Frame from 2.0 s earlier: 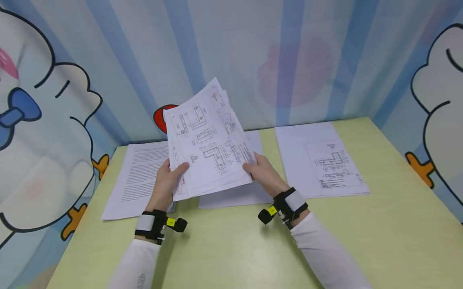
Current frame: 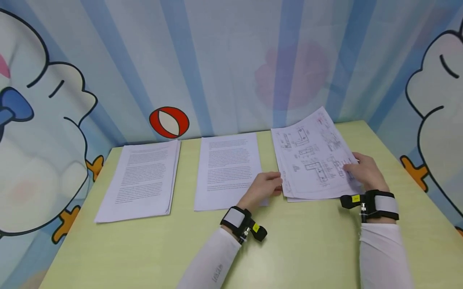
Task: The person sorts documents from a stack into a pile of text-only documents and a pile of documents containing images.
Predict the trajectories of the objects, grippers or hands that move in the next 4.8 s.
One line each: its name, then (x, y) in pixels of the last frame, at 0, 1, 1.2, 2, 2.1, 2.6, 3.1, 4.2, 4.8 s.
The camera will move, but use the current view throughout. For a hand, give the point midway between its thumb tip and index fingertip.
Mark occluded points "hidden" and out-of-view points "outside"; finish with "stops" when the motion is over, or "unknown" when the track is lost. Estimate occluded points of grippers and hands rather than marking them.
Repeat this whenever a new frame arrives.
left hand: (278, 174) (282, 178) (273, 172) (217, 159) (209, 159) (170, 165) (151, 172) (137, 185) (140, 186)
right hand: (335, 159) (334, 170) (330, 154) (253, 157) (246, 159) (218, 165) (193, 175) (180, 185) (176, 188)

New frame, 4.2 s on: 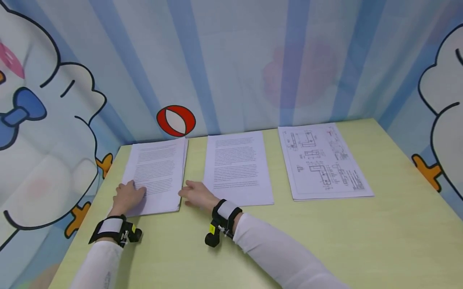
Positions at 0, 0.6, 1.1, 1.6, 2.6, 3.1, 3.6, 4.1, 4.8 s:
text-only document: (152, 175) (155, 176) (163, 175) (165, 166) (180, 177) (178, 181) (178, 181) (182, 179) (181, 178)
left hand: (144, 183) (148, 184) (150, 182) (145, 175) (156, 175) (160, 181) (167, 181) (178, 178) unknown
right hand: (186, 183) (182, 186) (191, 184) (196, 176) (213, 175) (209, 176) (209, 177) (214, 172) (208, 169)

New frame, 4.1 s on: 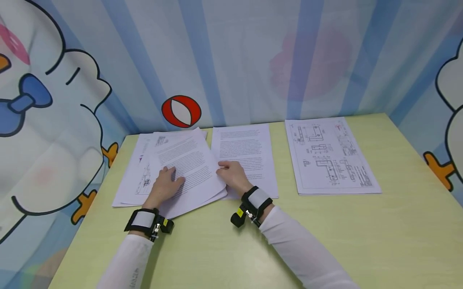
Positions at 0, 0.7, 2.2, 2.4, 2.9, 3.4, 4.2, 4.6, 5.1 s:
text-only document: (187, 171) (187, 170) (200, 146) (204, 142) (222, 141) (225, 135) (262, 158) (261, 164) (251, 163)
right hand: (219, 165) (213, 162) (230, 153) (234, 150) (240, 147) (247, 144) (285, 141) (285, 153) (276, 152)

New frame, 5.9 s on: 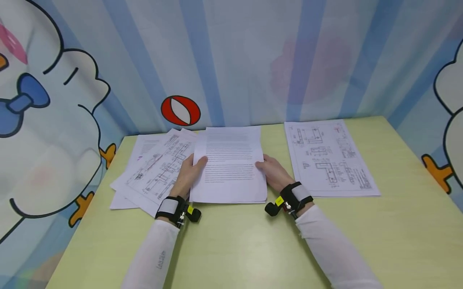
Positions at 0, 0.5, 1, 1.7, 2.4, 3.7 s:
text-only document: (229, 165) (254, 167) (253, 162) stops
left hand: (208, 153) (226, 159) (223, 156) (200, 154) (146, 166) (141, 171)
right hand: (254, 158) (275, 159) (276, 154) (258, 150) (207, 164) (190, 170)

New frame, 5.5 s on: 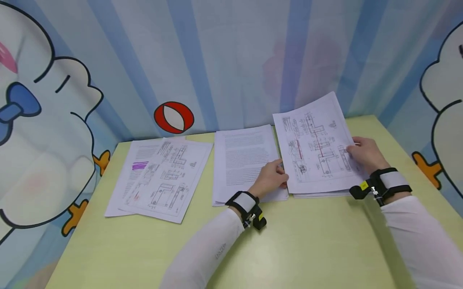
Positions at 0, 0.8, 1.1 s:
left hand: (281, 166) (281, 161) (259, 148)

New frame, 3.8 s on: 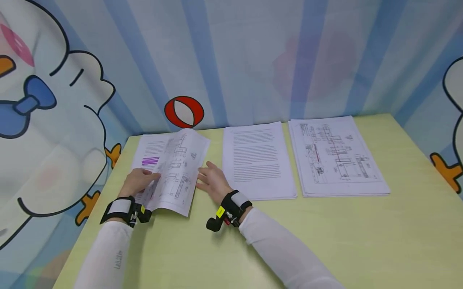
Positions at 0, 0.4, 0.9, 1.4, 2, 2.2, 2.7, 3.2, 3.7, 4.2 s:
technical drawing document with faint red stamp: (177, 171) (182, 171) (194, 171) (216, 154) (252, 141) (268, 139) (297, 130) (322, 150) (334, 155) (335, 155)
left hand: (161, 173) (172, 171) (187, 170) (198, 157) (234, 145) (250, 143) (275, 132) (289, 131) (298, 154) (300, 161)
right hand: (205, 164) (199, 160) (201, 163) (223, 146) (261, 136) (275, 135) (323, 127) (357, 130) (360, 142) (357, 147)

